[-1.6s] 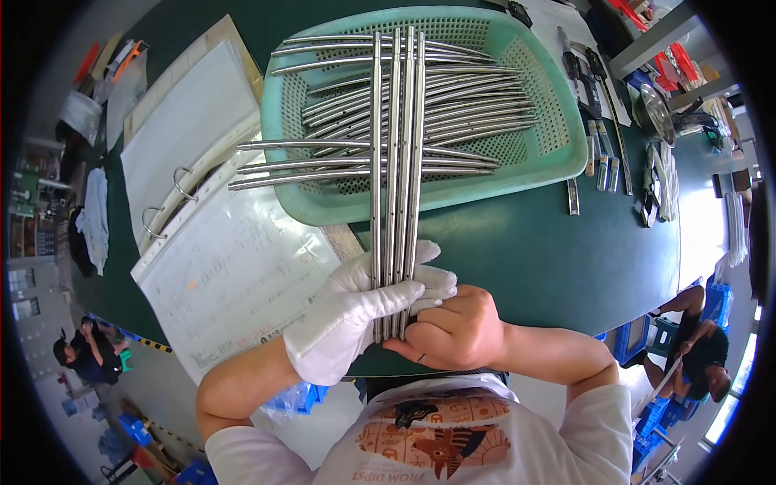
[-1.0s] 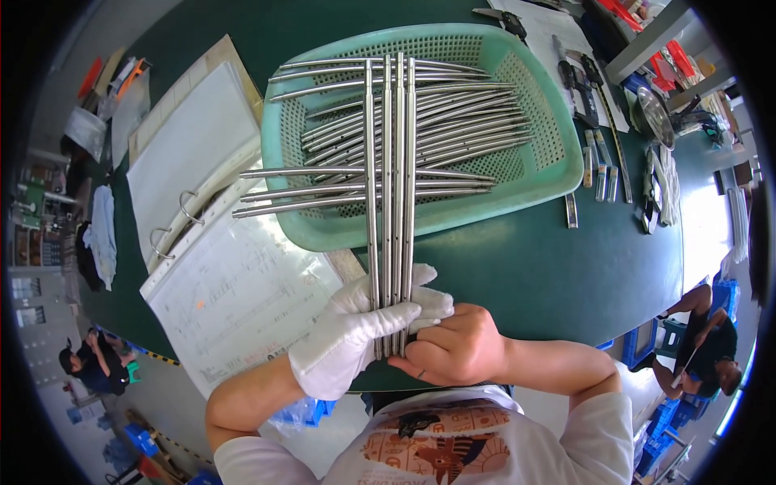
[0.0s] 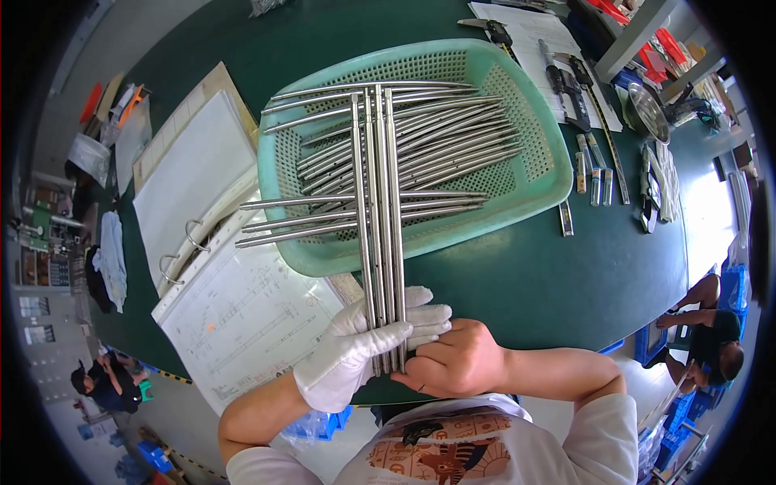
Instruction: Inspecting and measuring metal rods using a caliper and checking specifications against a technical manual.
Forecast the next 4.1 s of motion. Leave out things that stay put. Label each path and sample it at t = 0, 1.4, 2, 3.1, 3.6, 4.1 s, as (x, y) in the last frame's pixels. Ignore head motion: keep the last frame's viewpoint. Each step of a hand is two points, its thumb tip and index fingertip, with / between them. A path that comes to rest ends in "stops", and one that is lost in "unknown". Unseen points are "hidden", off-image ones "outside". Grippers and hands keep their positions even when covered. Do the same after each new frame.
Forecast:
bundle of steel rods: (380, 230) (373, 226) (365, 238) (370, 247) (378, 248) (380, 246)
small black plug gauge: hidden (473, 111) (491, 124) (475, 115) (487, 110) (494, 99)
left hand: (407, 326)/(422, 294) (373, 340)/(401, 318) (372, 353)/(392, 340) (347, 355)/(369, 361) stops
right hand: (402, 372)/(430, 368) (438, 122)/(423, 123) (436, 142)/(421, 134) (430, 125)/(413, 133) (438, 116)/(423, 125) (449, 92)/(434, 101)

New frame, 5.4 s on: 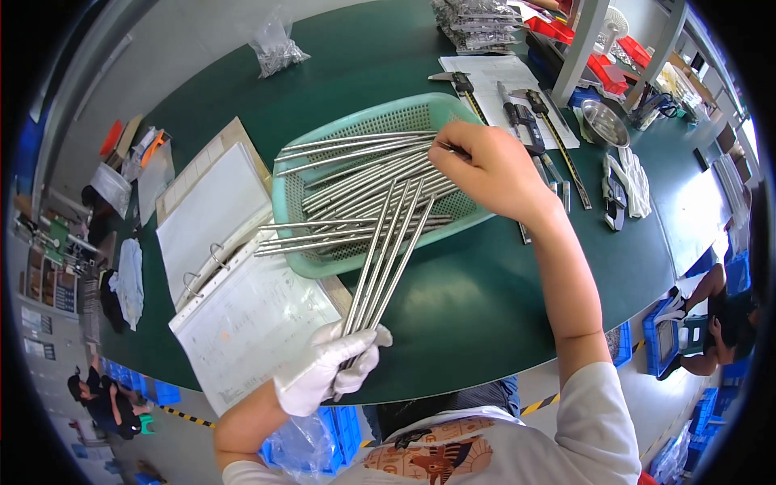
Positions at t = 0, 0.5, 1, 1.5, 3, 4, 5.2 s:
bundle of steel rods: (383, 269) (385, 265) (398, 264) (347, 214) (385, 188) (401, 184) (467, 83)
small black plug gauge: (456, 150) (476, 218) (499, 200) (509, 194) (501, 139) (374, 98) (535, 1)
left hand: (369, 334)/(382, 342) (371, 319)/(386, 324) (368, 328)/(376, 333) (383, 289)/(374, 293) (439, 176)/(424, 192) (440, 176)/(425, 195) (480, 126)/(475, 123)
right hand: (437, 153)/(445, 152) (463, 222)/(457, 214) (502, 207)/(498, 186) (507, 201)/(501, 179) (495, 147)/(480, 107) (360, 130)/(374, 117) outside

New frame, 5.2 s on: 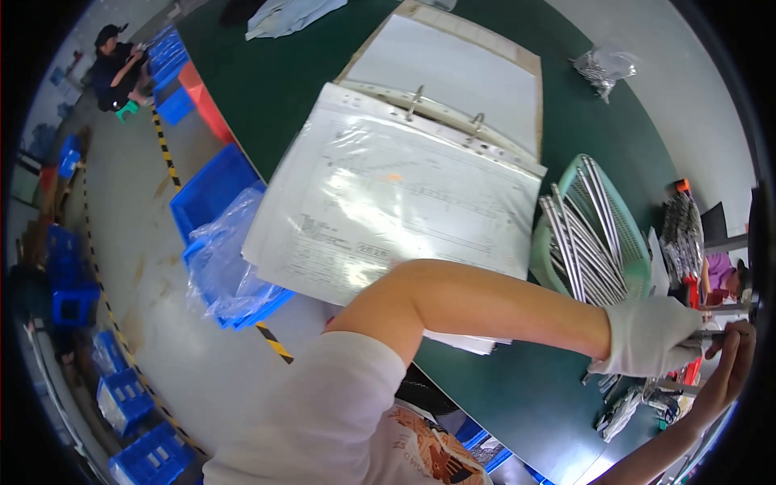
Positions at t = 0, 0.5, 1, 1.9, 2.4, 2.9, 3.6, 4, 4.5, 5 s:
bundle of steel rods: (701, 339) (705, 339) (703, 339) (668, 337) (657, 322) (657, 330) (657, 329) (657, 327) (656, 326) (659, 320)
small black plug gauge: (725, 333) (728, 333) (731, 333) (699, 336) (710, 325) (709, 332) (709, 333) (712, 332) (704, 328) (713, 329)
left hand: (687, 356)/(682, 345) (691, 363)/(687, 346) (692, 359)/(683, 345) (674, 353)/(667, 347) (668, 343)/(649, 341) (669, 350)/(651, 347) (669, 349)/(652, 345) (670, 348)/(654, 345) (668, 346)/(654, 343) (668, 342)/(650, 338)
right hand: (735, 339)/(730, 332) (734, 339)/(732, 323) (734, 340)/(743, 311) (712, 327)/(715, 319) (711, 334)/(714, 317) (709, 328)/(714, 312) (710, 335)/(713, 317) (709, 346)/(710, 326) (698, 334)/(705, 320) (723, 326)/(720, 324)

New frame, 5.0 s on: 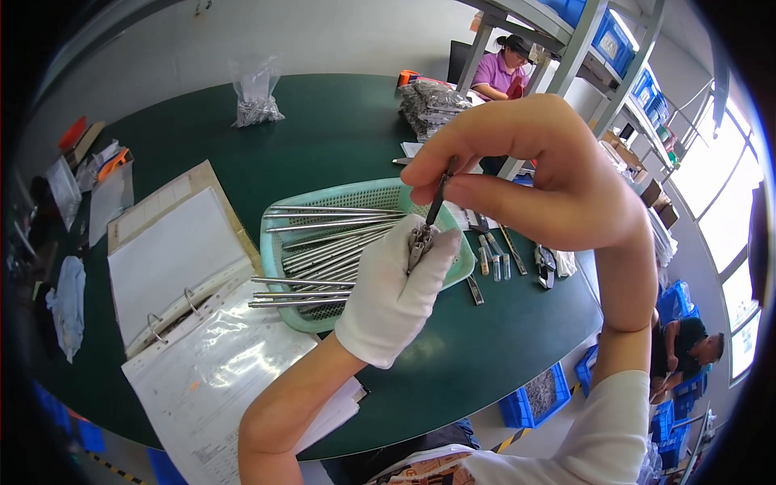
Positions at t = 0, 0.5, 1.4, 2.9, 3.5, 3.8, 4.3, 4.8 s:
small black plug gauge: (438, 198) (434, 206) (448, 200) (452, 212) (444, 196) (440, 210) (433, 211) (426, 211)
left hand: (449, 239)/(436, 255) (447, 237)/(433, 259) (452, 241)/(436, 264) (460, 243)/(453, 258) (456, 246)/(447, 260) (453, 247)/(450, 252) (453, 242)/(452, 254) (450, 242)/(439, 261)
right hand: (444, 180)/(444, 179) (434, 202)/(469, 177) (429, 213)/(475, 194) (448, 217)/(480, 200) (454, 211)/(454, 206) (454, 222)/(459, 214) (447, 215)/(477, 199) (443, 190)/(479, 164)

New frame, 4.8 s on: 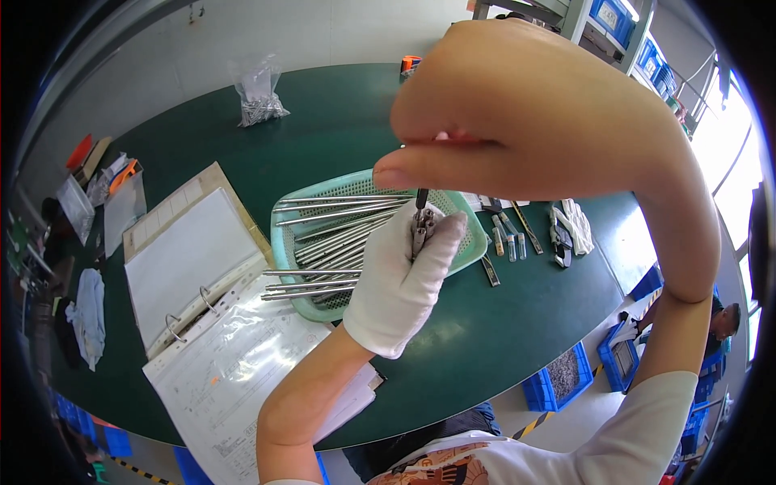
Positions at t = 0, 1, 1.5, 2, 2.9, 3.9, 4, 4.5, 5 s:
bundle of steel rods: (422, 226) (457, 216) (454, 221) (457, 229) (403, 227) (373, 251) (377, 251) (398, 243) (397, 250)
small black plug gauge: (423, 192) (480, 156) (475, 163) (478, 180) (409, 167) (396, 167) (397, 168) (424, 161) (410, 173)
left hand: (456, 223)/(446, 244) (490, 209)/(475, 228) (491, 212)/(464, 240) (488, 231)/(473, 249) (438, 225)/(431, 220) (382, 211)/(378, 206) (395, 215)/(383, 211) (434, 224)/(413, 214) (436, 223)/(411, 206)
right hand: (439, 170)/(474, 140) (178, 251)/(192, 202) unknown

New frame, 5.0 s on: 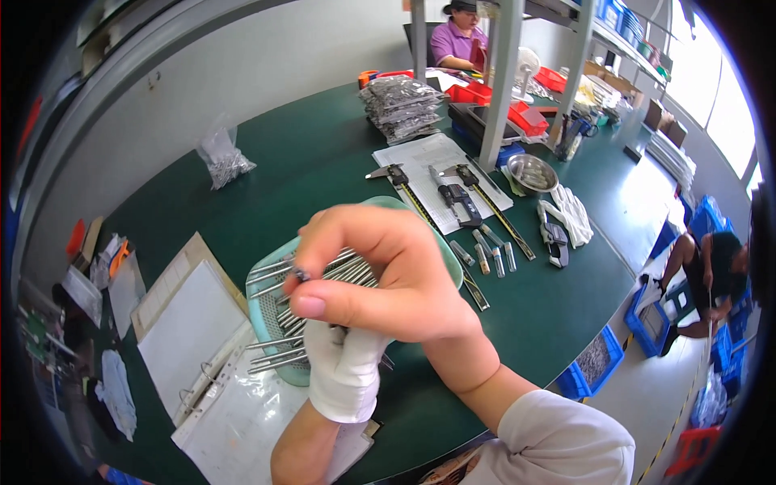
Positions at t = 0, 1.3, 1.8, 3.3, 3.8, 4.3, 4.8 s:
bundle of steel rods: (338, 329) (367, 306) (382, 286) (378, 283) (403, 295) (400, 292) (387, 293)
small black plug gauge: (303, 278) (331, 276) (342, 277) (331, 254) (365, 267) (347, 301) hidden
left hand: (367, 299)/(352, 273) (394, 294)/(396, 284) (408, 278)/(403, 300) (401, 274)/(406, 291) (421, 288)/(424, 292) (419, 292)/(422, 293) (410, 287)/(418, 292)
right hand: (302, 310)/(315, 289) (330, 289)/(322, 274) (336, 236)/(386, 215) (330, 277)/(341, 241) (388, 299)/(383, 271) (361, 320)/(363, 288) (373, 314)/(372, 276)

